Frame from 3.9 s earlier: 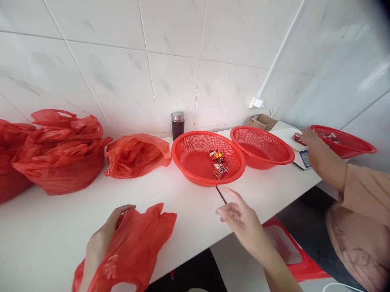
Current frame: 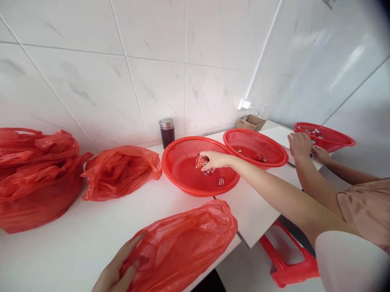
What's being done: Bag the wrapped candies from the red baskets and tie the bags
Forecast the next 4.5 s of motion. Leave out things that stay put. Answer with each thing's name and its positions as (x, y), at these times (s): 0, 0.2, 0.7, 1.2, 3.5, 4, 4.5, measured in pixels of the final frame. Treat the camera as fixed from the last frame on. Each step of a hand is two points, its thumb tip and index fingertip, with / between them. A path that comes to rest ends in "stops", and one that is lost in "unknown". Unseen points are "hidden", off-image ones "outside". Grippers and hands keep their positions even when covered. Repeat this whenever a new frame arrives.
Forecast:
red plastic bag: (180, 243) (181, 241) (175, 243) (177, 241) outside (116, 272) (99, 263)
handful of assorted wrapped candies: (204, 163) (187, 197) (181, 222) (171, 234) hidden hidden hidden
left hand: (139, 255)/(144, 232) (147, 250)/(150, 223) (140, 260)/(150, 221) (127, 266)/(135, 230) unknown
right hand: (203, 171)/(200, 164) (188, 212)/(176, 196) (186, 225)/(177, 215) (194, 177)/(192, 169) (209, 184)/(213, 189) (101, 207)/(83, 215) (127, 213)/(138, 209)

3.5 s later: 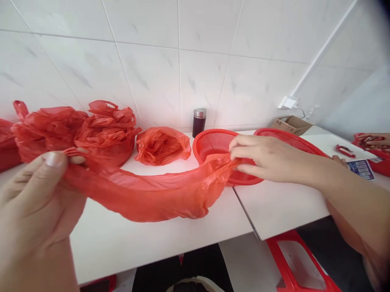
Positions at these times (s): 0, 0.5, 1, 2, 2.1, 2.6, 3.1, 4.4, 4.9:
red plastic bag: (158, 193) (172, 192) (158, 189) (166, 196) (160, 195) (162, 192) (164, 186) (166, 191) (167, 195)
left hand: (66, 155)/(77, 163) (184, 175)/(186, 166) (168, 154)/(162, 168) (149, 185)/(156, 182) (141, 196)/(146, 194) (141, 179)/(147, 180) (145, 181)/(151, 176) (156, 181)/(155, 188) (166, 184)/(168, 179)
right hand: (240, 160)/(241, 166) (172, 149)/(163, 151) (176, 165)/(182, 165) (182, 163)/(179, 167) (186, 164)/(181, 166) (172, 167)/(172, 169) (177, 164)/(178, 165) (179, 173)/(179, 171) (170, 186)/(170, 179)

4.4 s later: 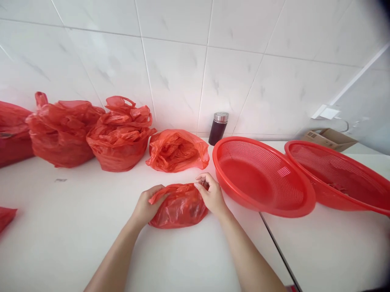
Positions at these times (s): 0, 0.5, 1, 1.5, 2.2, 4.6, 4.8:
red plastic bag: (179, 206) (179, 211) (179, 209) (175, 214) (157, 209) hidden hidden
left hand: (168, 193)/(166, 200) (179, 197)/(181, 190) (177, 196)/(177, 198) (160, 183)/(169, 181) (126, 180)/(131, 190) (148, 197)/(148, 182) (176, 171)/(178, 166)
right hand: (196, 185)/(196, 182) (183, 200)/(184, 191) (182, 193)/(187, 195) (190, 191)/(197, 206) (182, 204)/(201, 210) (198, 219)/(194, 216) (203, 216)/(199, 213)

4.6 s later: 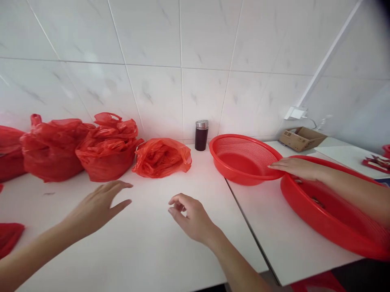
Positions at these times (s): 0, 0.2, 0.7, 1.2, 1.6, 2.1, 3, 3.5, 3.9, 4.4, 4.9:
red plastic bag: hidden hidden (168, 170) (171, 180) (189, 180) (168, 177) (184, 193) (173, 204) (165, 184) (172, 189) (154, 212)
red bag stuffed with spare bags: (162, 157) (162, 157) (158, 161) (154, 171) (156, 152) (160, 154) stops
left hand: (130, 200)/(131, 187) (159, 175)/(162, 171) (160, 169)/(163, 173) (161, 173)/(163, 169) (167, 149)/(167, 151) unknown
right hand: (172, 212)/(169, 210) (180, 212)/(177, 209) (175, 180)/(178, 167) (184, 175)/(180, 177) (200, 171)/(200, 177) (205, 171)/(201, 174) (212, 166)/(209, 172) (174, 192)/(174, 171) (203, 178)/(199, 171) (198, 171)/(202, 164) (186, 200)/(186, 199)

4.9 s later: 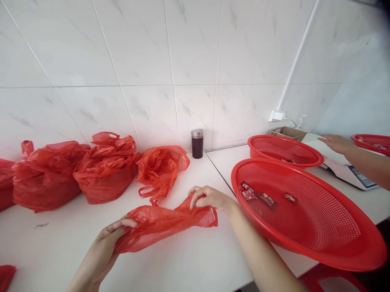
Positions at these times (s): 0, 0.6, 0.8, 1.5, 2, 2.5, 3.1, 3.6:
red plastic bag: (165, 225) (183, 228) (192, 240) (192, 241) (204, 259) (205, 254) (204, 247) (205, 243)
pair of red and white candy packets: (247, 192) (247, 192) (247, 192) (247, 192) (247, 190) (237, 182) (210, 230) (212, 234)
dark red wrapped candies: (268, 200) (268, 200) (268, 200) (268, 200) (268, 200) (268, 200) (268, 200) (253, 194)
left hand: (131, 223)/(132, 228) (141, 231)/(144, 205) (163, 238)/(164, 233) (157, 237)/(160, 217) (175, 234)/(168, 221) (176, 238)/(168, 227) (185, 233)/(177, 222) (178, 242)/(174, 223)
right hand: (195, 207)/(194, 207) (231, 243)/(204, 216) (233, 247)/(205, 217) (229, 269)/(199, 236) (253, 206)/(246, 180) (238, 189)/(234, 180) (211, 239)/(207, 224) (251, 198)/(249, 181)

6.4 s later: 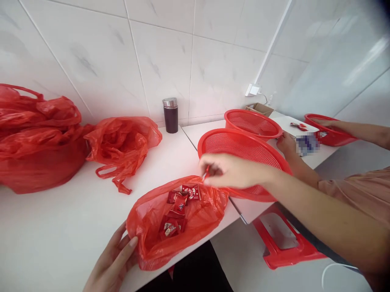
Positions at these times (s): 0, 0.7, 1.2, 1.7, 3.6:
red plastic bag: (177, 219) (113, 226) (111, 177) (54, 203) (127, 213)
left hand: (138, 234)/(135, 215) outside outside unknown
right hand: (207, 182)/(203, 178) (191, 211)/(186, 192) (176, 107)/(168, 112) (65, 92)/(15, 79) (163, 162)/(159, 170)

